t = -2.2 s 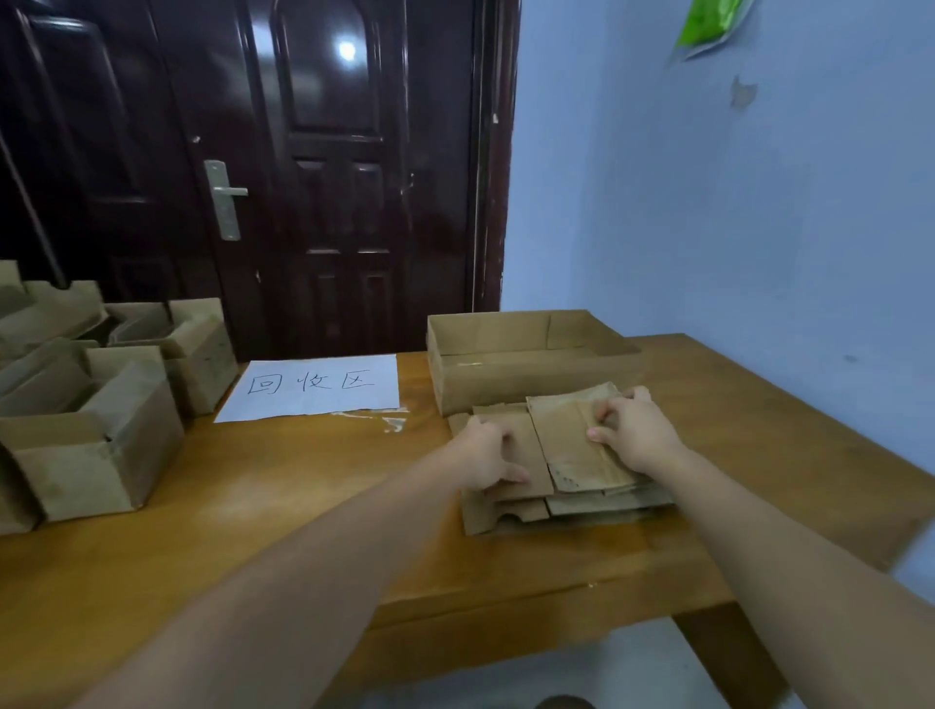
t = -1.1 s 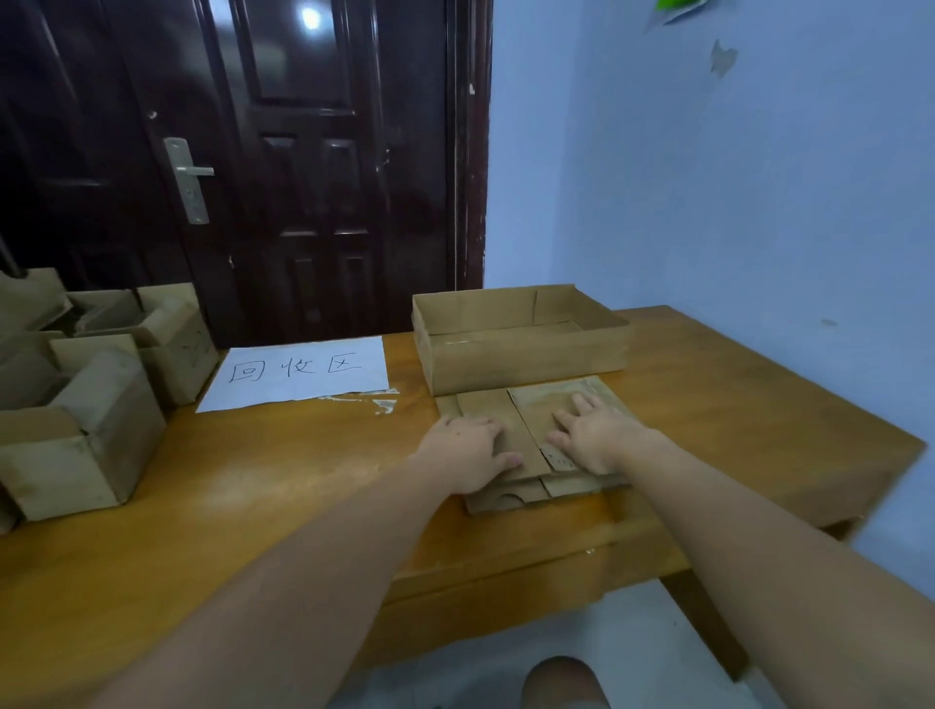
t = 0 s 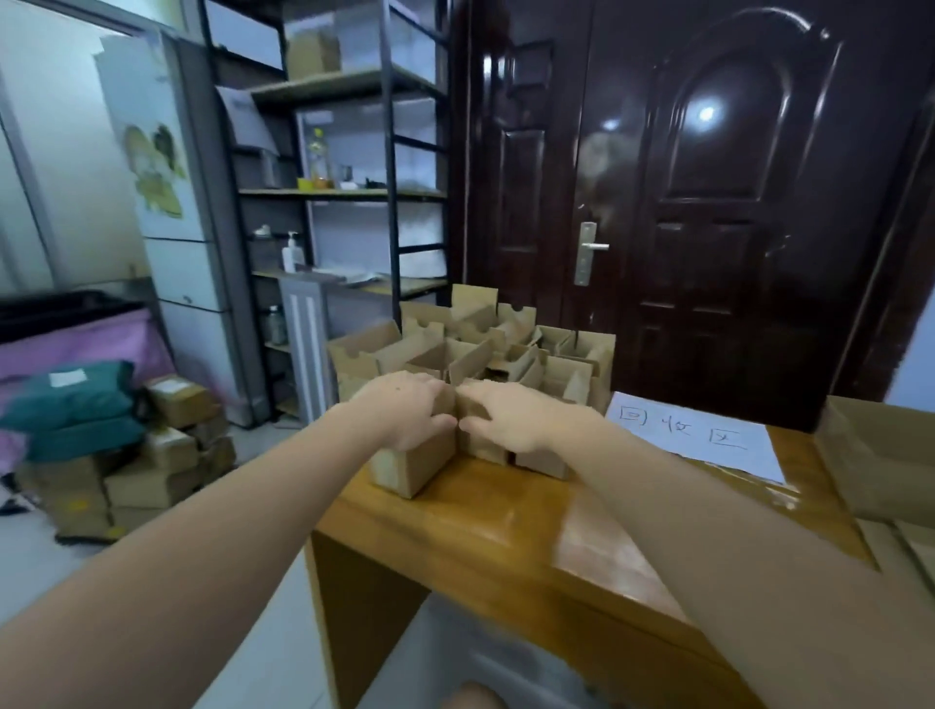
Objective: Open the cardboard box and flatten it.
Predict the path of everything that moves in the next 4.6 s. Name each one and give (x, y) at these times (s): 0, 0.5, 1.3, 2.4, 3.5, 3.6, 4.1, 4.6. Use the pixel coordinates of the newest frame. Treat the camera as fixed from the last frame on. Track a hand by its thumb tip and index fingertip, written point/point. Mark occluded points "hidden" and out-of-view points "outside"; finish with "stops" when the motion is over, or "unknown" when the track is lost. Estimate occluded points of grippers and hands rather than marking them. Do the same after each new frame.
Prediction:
small cardboard box: (415, 450) (411, 448) (628, 492) (717, 491) (738, 506) (739, 508) (727, 513) (726, 531)
strip of clear tape: hidden hidden hidden hidden (742, 460) (740, 461) (727, 471) (729, 496)
left hand: (457, 418)/(443, 392) (381, 429)/(383, 428) (572, 501)/(594, 450) (667, 520)/(654, 501) (729, 458)/(678, 458) (730, 480)/(685, 449) (708, 509)/(678, 480) (708, 521)/(710, 472)
right hand: (460, 419)/(454, 384) (439, 421)/(423, 417) (671, 477)/(664, 479) (747, 558)/(768, 523) (794, 470)/(801, 498) (797, 472)/(800, 495) (775, 489)/(776, 491) (774, 481)/(761, 494)

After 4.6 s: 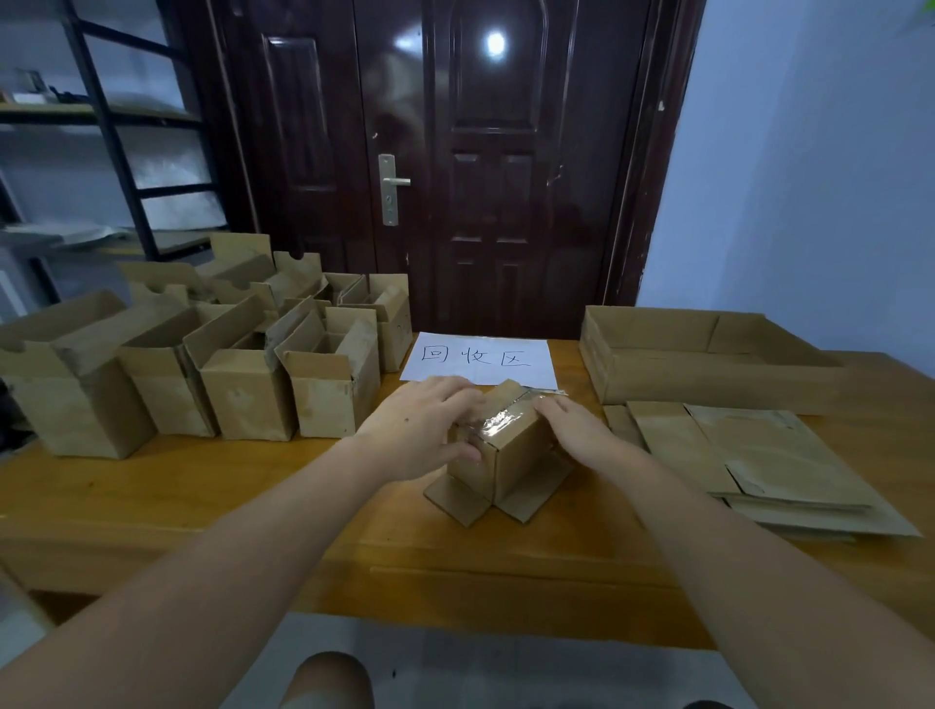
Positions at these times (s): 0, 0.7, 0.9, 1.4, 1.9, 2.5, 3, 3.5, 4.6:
small cardboard box: (504, 450) (531, 456) stops
strip of clear tape: (504, 418) (534, 420) (537, 424) (537, 417) stops
left hand: (483, 448)/(485, 399) (539, 451)/(526, 409) (523, 475)/(531, 412) (523, 473)/(528, 423) (524, 467)/(524, 430) (529, 489)/(526, 429) (533, 476)/(525, 438) (532, 454)/(521, 437) (528, 451)/(527, 426)
right hand: (539, 394)/(533, 407) (543, 454)/(552, 422) (549, 470)/(551, 428) (540, 479)/(547, 430) (540, 477)/(550, 442) (544, 467)/(545, 432) (544, 485)/(545, 422) (545, 481)/(558, 443) (544, 476)/(554, 435)

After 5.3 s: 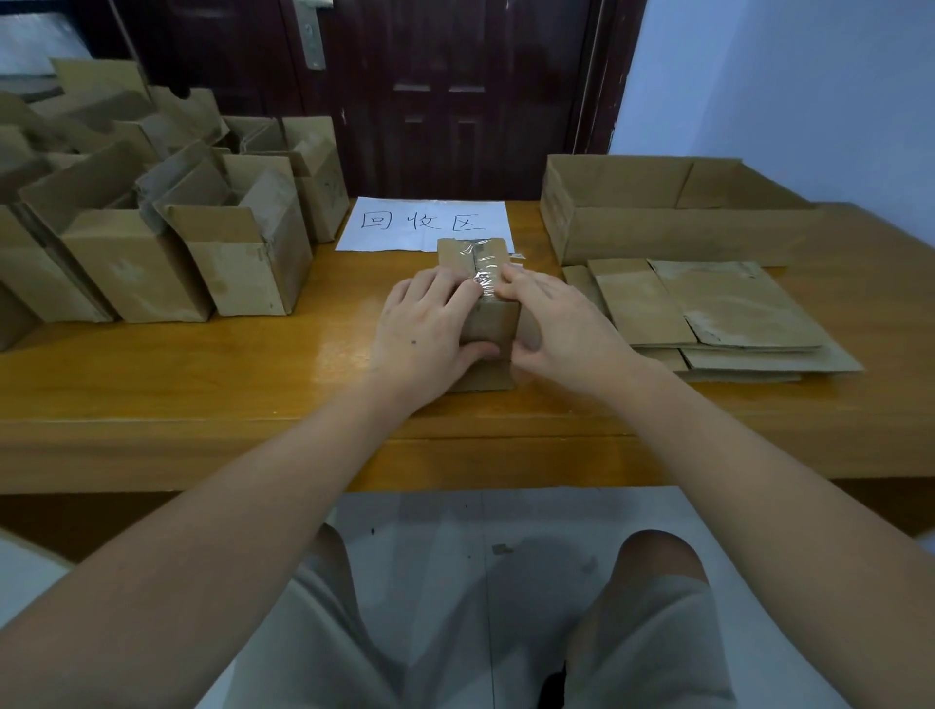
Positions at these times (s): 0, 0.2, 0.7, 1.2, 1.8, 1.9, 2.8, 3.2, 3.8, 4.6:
left hand: (496, 345)/(472, 292) (492, 342)/(472, 290) (484, 357)/(472, 285) (483, 354)/(474, 281) (459, 350)/(462, 336) (457, 352)/(460, 343) (470, 355)/(469, 326) (463, 334)/(465, 336) (462, 329)/(474, 305) (471, 297)/(476, 289)
right hand: (511, 345)/(499, 287) (505, 342)/(496, 278) (495, 349)/(493, 343) (494, 339)/(489, 317) (495, 339)/(494, 339) (501, 344)/(498, 347) (483, 338)/(486, 340) (491, 342)/(484, 319) (496, 311)/(486, 287) (503, 299)/(494, 281)

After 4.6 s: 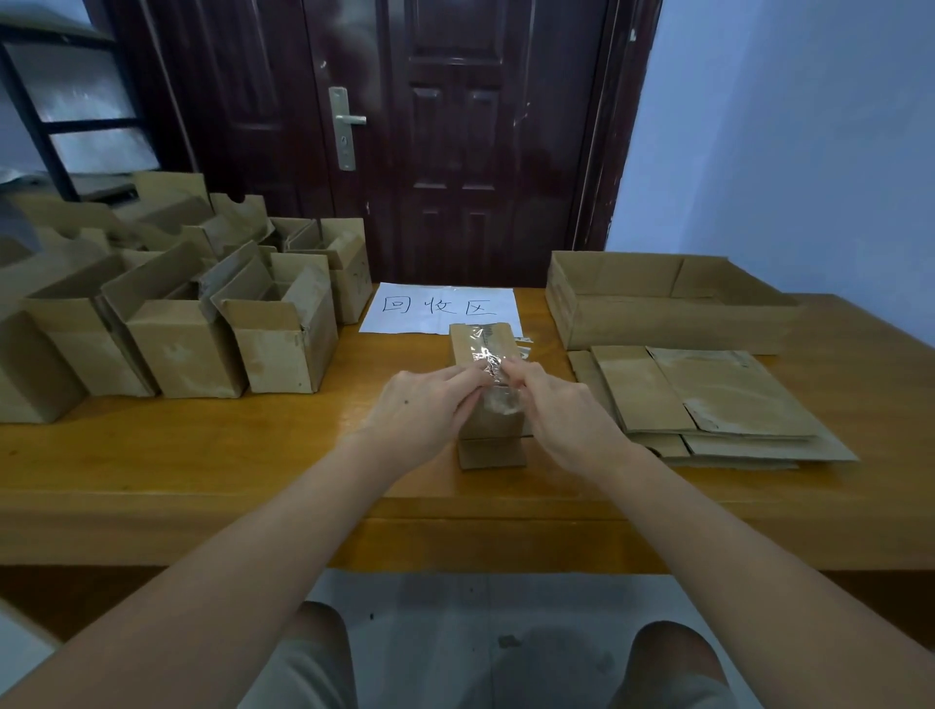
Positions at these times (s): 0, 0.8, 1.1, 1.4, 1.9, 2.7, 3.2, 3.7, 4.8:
strip of clear tape: (495, 373) (499, 383) (502, 378) (500, 370) (496, 355) (489, 354) (486, 345) (475, 349) (477, 363)
left hand: (486, 385)/(490, 377) (488, 398)/(485, 380) (488, 380)/(482, 377) (486, 377)/(482, 362) (493, 371)/(491, 338) (479, 355)/(483, 350) (486, 362)/(493, 348) (470, 359)/(484, 349) (484, 369)/(491, 354)
right hand: (515, 387)/(506, 370) (516, 392)/(511, 379) (514, 382)/(507, 351) (513, 386)/(507, 345) (506, 363)/(510, 357) (498, 369)/(497, 348) (496, 361)/(495, 352) (489, 363)/(474, 332) (469, 394)/(481, 361)

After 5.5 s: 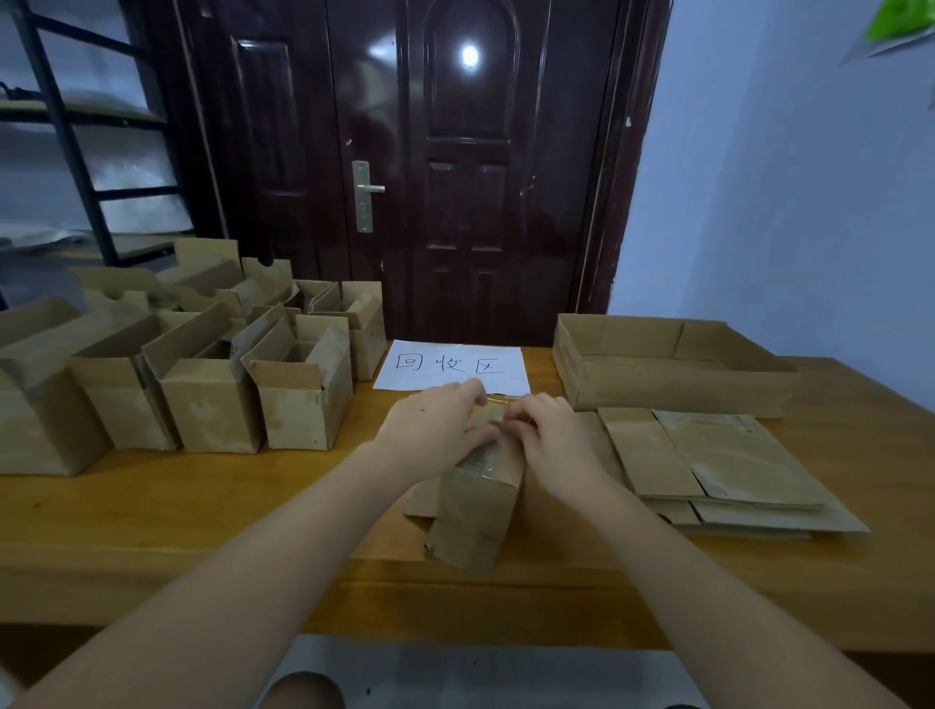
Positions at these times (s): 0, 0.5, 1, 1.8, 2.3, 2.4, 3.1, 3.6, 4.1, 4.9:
small cardboard box: (476, 482) (487, 484) (495, 484) (505, 481) (504, 483) (503, 484) (508, 481) (505, 477) stops
strip of clear tape: (492, 439) (499, 430) (498, 435) (511, 454) (511, 466) (512, 471) (515, 470) (526, 463) (562, 376) (599, 357)
left hand: (500, 423)/(483, 403) (500, 417)/(500, 402) (500, 425)/(495, 433) (515, 459)/(508, 456) (511, 478)/(514, 457) (513, 480)/(510, 471) (508, 482)/(508, 462) (526, 474)/(508, 464) (562, 361)/(533, 377) (584, 356)/(561, 338)
right hand: (511, 419)/(503, 423) (497, 427)/(496, 419) (496, 435)/(495, 426) (519, 458)/(510, 454) (522, 476)/(525, 474) (521, 478)/(525, 474) (527, 478)/(513, 437) (527, 473)/(521, 454) (566, 385)/(574, 369) (611, 346)/(601, 333)

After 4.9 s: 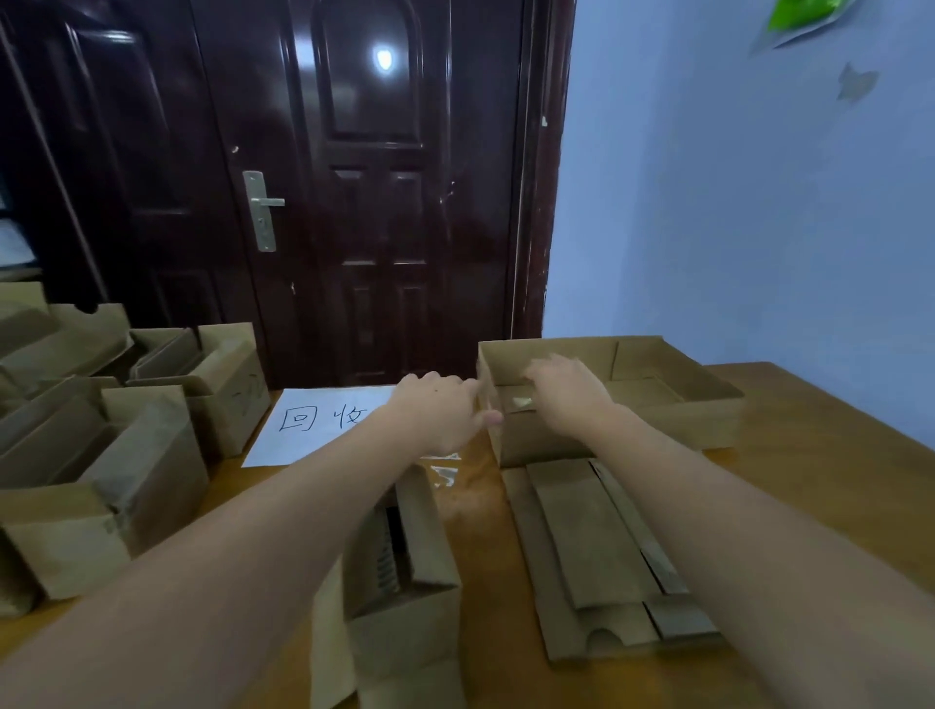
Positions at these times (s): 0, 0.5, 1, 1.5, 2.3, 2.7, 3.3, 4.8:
small cardboard box: (394, 592) (394, 592) (384, 584) (376, 581) (390, 578) (396, 565) (392, 514) (630, 522)
left hand: (500, 410)/(474, 384) (376, 458)/(384, 438) (299, 583)/(340, 484) (306, 640)/(295, 567) (302, 661)/(344, 515) (319, 602)/(266, 526) (312, 549)/(270, 503) (625, 566)/(585, 494)
right hand: (535, 388)/(522, 371) (409, 476)/(416, 433) (449, 535)/(394, 522) (391, 516)/(401, 471) (432, 491)/(420, 458) (461, 515)/(472, 519) (446, 524)/(454, 480) (680, 551)/(679, 522)

